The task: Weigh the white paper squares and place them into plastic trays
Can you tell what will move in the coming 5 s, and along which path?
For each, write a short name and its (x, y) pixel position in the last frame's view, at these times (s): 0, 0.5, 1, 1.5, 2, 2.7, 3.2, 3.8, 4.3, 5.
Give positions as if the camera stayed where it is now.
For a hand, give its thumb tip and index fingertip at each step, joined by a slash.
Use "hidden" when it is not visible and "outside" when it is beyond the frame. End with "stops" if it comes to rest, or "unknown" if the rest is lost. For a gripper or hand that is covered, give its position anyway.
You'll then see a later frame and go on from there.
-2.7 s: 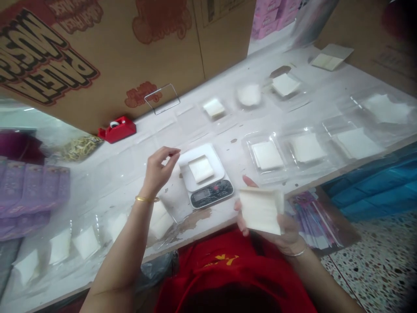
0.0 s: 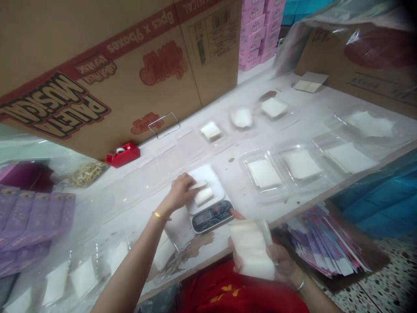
large stack of white paper squares: (252, 248) (245, 215) (240, 211) (243, 236) (239, 238) (232, 226) (237, 220) (258, 222) (260, 226) (248, 226)
small stack of white paper squares: (201, 192) (187, 141) stops
small stack of white paper squares: hidden hidden hidden hidden hidden hidden (214, 199) (202, 189) stops
left hand: (198, 189)/(194, 189) (183, 137)/(181, 138) (230, 200)/(238, 185) (228, 224)/(238, 213) (226, 231)/(233, 215) (222, 228)/(226, 215) (202, 191)/(205, 194) (183, 179)/(185, 176) (182, 184)/(184, 182) (235, 217)/(236, 214)
right hand: (264, 252)/(230, 216) (258, 216)/(231, 190) (248, 212)/(221, 205) (251, 237)/(225, 226) (246, 239)/(223, 229) (236, 226)/(216, 210) (238, 223)/(223, 214) (267, 229)/(242, 197) (272, 232)/(249, 195) (249, 231)/(229, 202)

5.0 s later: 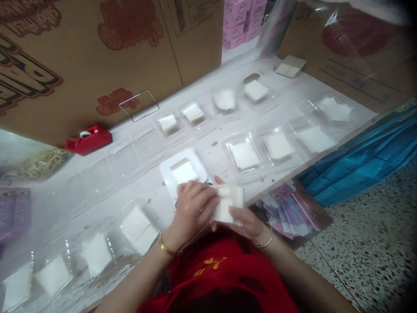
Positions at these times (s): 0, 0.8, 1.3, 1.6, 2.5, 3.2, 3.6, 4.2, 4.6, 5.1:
large stack of white paper squares: (229, 204) (221, 204) (229, 201) (237, 199) (232, 201) (216, 198) (221, 206) (224, 212) (223, 205) (239, 196)
small stack of white paper squares: (184, 172) (184, 172) (184, 172) (184, 172) (183, 172) (148, 140) stops
left hand: (216, 198)/(217, 194) (189, 182)/(189, 187) (171, 168)/(171, 167) (159, 171)/(160, 174) (182, 174)/(178, 177) (171, 152)/(172, 139) (208, 198)/(216, 189) (207, 206)/(213, 201) (181, 167)/(183, 169) (158, 165)/(160, 165)
right hand: (229, 208)/(211, 184) (225, 204)/(206, 199) (235, 201)/(217, 181) (244, 200)/(225, 178) (240, 202)/(222, 178) (224, 200)/(206, 178) (226, 207)/(211, 219) (227, 211)/(204, 196) (224, 206)/(212, 184) (252, 195)/(230, 173)

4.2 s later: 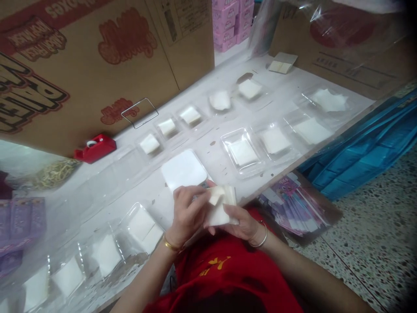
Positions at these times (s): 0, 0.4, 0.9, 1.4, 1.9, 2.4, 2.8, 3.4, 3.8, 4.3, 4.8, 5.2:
large stack of white paper squares: (222, 206) (222, 200) (236, 191) (233, 194) (231, 196) (222, 202) (200, 203) (213, 205) (213, 205) (226, 197) (232, 190) (229, 193)
small stack of white paper squares: hidden (186, 176) (183, 174) (183, 174) (184, 175) (132, 166) (127, 165) stops
small stack of white paper squares: hidden hidden hidden hidden hidden hidden hidden hidden (199, 191) (181, 173) stops
left hand: (205, 202)/(211, 196) (180, 167)/(182, 169) (158, 167)/(161, 167) (170, 169)/(170, 164) (179, 172)/(178, 169) (130, 165)/(125, 166) (144, 161)/(142, 151) (199, 202)/(206, 192) (190, 192)/(195, 192) (173, 164)/(172, 162) (156, 167)/(158, 168) (166, 166)/(168, 165)
right hand: (224, 205)/(203, 193) (222, 200)/(210, 181) (247, 187)/(226, 170) (241, 192)/(225, 171) (237, 194)/(222, 173) (228, 200)/(214, 181) (206, 204)/(190, 190) (217, 205)/(201, 214) (215, 205)/(196, 198) (228, 196)/(215, 176) (237, 188)/(224, 168) (233, 190)/(220, 171)

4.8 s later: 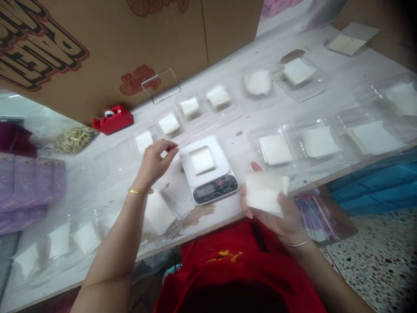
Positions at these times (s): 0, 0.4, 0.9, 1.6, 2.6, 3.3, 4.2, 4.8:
large stack of white paper squares: (266, 193) (261, 195) (253, 197) (258, 208) (252, 211) (222, 216) (248, 216) (243, 207)
small stack of white paper squares: (202, 160) (202, 160) (205, 160) (206, 163) (159, 159) (121, 153) stops
left hand: (177, 150)/(178, 151) (187, 150)/(189, 149) (201, 156)/(201, 162) (182, 142)/(183, 142) (153, 158)/(152, 159) (166, 174)/(170, 160) (228, 205)/(235, 205) (226, 194)/(238, 186)
right hand: (279, 193)/(255, 164) (273, 195)/(249, 167) (262, 198)/(239, 173) (273, 213)/(241, 180) (263, 213)/(239, 180) (231, 222)/(206, 198) (255, 214)/(227, 205) (248, 209)/(225, 207)

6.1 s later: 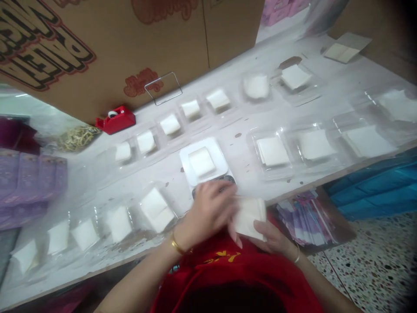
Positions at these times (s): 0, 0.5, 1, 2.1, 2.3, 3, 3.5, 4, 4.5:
large stack of white paper squares: (250, 217) (255, 224) (252, 221) (242, 206) (245, 209) (251, 223) (241, 214) (248, 208) (269, 207)
left hand: (230, 202)/(235, 187) (239, 215)/(247, 203) (238, 213)/(246, 203) (196, 152)/(196, 152) (203, 160)/(201, 152) (244, 217)/(244, 216) (229, 200)/(229, 205) (195, 157)/(196, 159) (169, 166)/(169, 170)

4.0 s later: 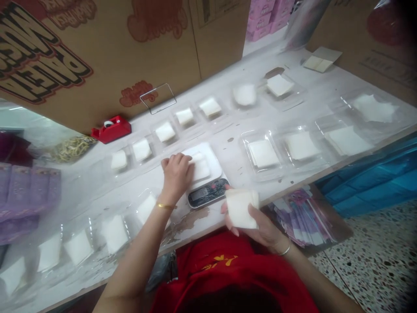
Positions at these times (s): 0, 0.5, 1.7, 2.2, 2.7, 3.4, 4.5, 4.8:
large stack of white paper squares: (242, 209) (261, 206) (234, 214) (218, 225) (195, 241) (228, 225) (247, 185) (247, 183)
small stack of white paper squares: (199, 168) (199, 168) (91, 165) (93, 176) stops
left hand: (191, 162)/(191, 164) (165, 172)/(165, 176) (99, 170)/(95, 171) (85, 170)/(80, 162) (185, 227)/(192, 217) (212, 222)/(220, 214) (157, 165)/(160, 164) (169, 163)/(172, 162)
right hand: (249, 204)/(227, 190) (273, 203)/(247, 181) (243, 209)/(225, 192) unknown

